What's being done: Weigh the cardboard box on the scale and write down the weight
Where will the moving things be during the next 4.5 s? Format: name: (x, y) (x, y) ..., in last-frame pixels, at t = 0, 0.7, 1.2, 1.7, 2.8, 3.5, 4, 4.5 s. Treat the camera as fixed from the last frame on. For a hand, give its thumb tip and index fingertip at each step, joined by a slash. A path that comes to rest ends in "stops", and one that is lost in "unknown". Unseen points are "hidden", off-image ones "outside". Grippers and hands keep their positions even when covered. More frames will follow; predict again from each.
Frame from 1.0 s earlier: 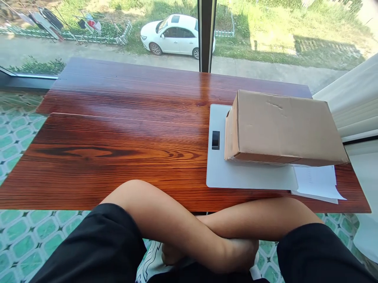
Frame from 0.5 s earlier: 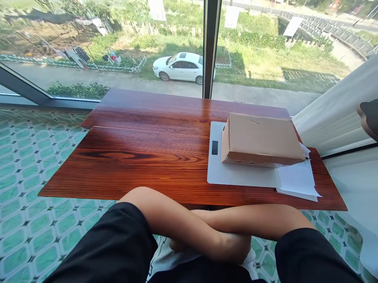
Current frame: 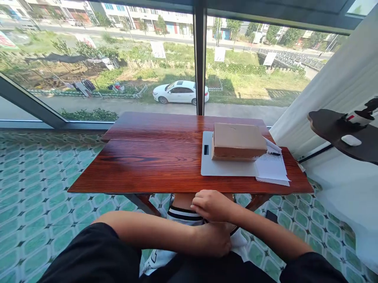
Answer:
brown cardboard box: (238, 141) (238, 141) (236, 142) (237, 142) (224, 136) (184, 137) (171, 141) (167, 145)
left hand: (229, 245)/(230, 248) (211, 163)/(208, 146) (217, 142)/(209, 134) unknown
right hand: (193, 208)/(198, 209) (270, 154)/(271, 146) (263, 146)/(259, 140) (263, 148)/(259, 143) (252, 143)/(245, 139) (213, 141)/(208, 138) (197, 145)/(192, 140) (193, 148)/(189, 143)

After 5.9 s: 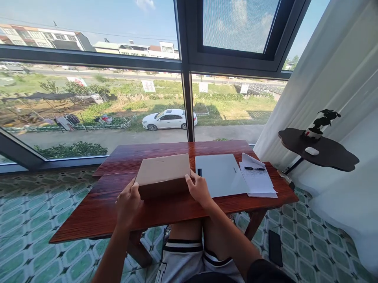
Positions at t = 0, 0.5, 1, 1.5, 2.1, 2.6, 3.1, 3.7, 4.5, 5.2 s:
black pen: (255, 168) (255, 168) (255, 168) (255, 168) (253, 168) (269, 167) (273, 171) (270, 171) stops
right hand: (187, 175)/(183, 170) (192, 175)/(191, 168) (240, 161)/(237, 158) (262, 168)/(258, 163) (260, 170)/(260, 170) (267, 164)/(268, 165) (264, 168)/(264, 173) (258, 169)/(262, 176) stops

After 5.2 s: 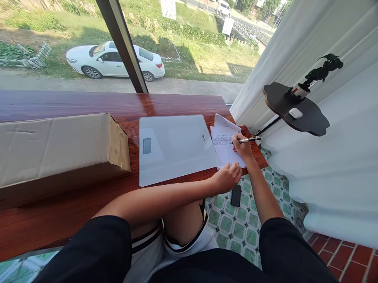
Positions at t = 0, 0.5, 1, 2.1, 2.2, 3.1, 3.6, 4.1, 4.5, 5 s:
black pen: (247, 140) (247, 140) (247, 140) (232, 130) (231, 131) (225, 134) (226, 134) (227, 133) (230, 133) (232, 133)
left hand: (237, 178)/(239, 168) (236, 177)/(239, 168) (237, 178)/(239, 168) (236, 177)/(239, 167) (236, 178)/(239, 168) (235, 186)/(246, 181) (187, 196)/(200, 196) (94, 203)/(104, 201) (71, 205)/(76, 204) (13, 219)/outside
right hand: (232, 136)/(236, 144) (233, 136)/(236, 144) (233, 136)/(236, 144) (240, 134)/(241, 130) (240, 134)/(239, 130) (240, 133)/(237, 134) (239, 134)/(238, 135) (241, 134)/(241, 135) (242, 133)/(244, 134) (245, 128)/(246, 129)

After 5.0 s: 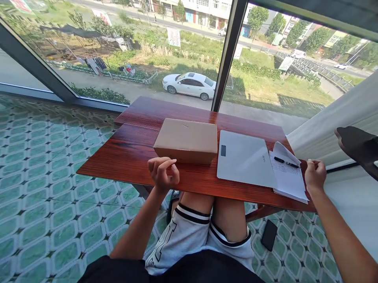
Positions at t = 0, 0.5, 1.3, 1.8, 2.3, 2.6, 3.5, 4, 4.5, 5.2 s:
brown cardboard box: (187, 141) (187, 141) (187, 141) (186, 140) (199, 136) (219, 135) (261, 144) (260, 146) stops
left hand: (172, 165)/(174, 161) (150, 151)/(140, 139) (158, 141)/(159, 136) unknown
right hand: (307, 161)/(308, 163) (237, 148)/(237, 142) (213, 147)/(208, 144) (214, 147)/(207, 142) (231, 145)/(222, 138) (252, 147)/(241, 140) (293, 155)/(287, 164) (289, 157)/(286, 165) (288, 156)/(284, 165) (289, 155)/(280, 162)

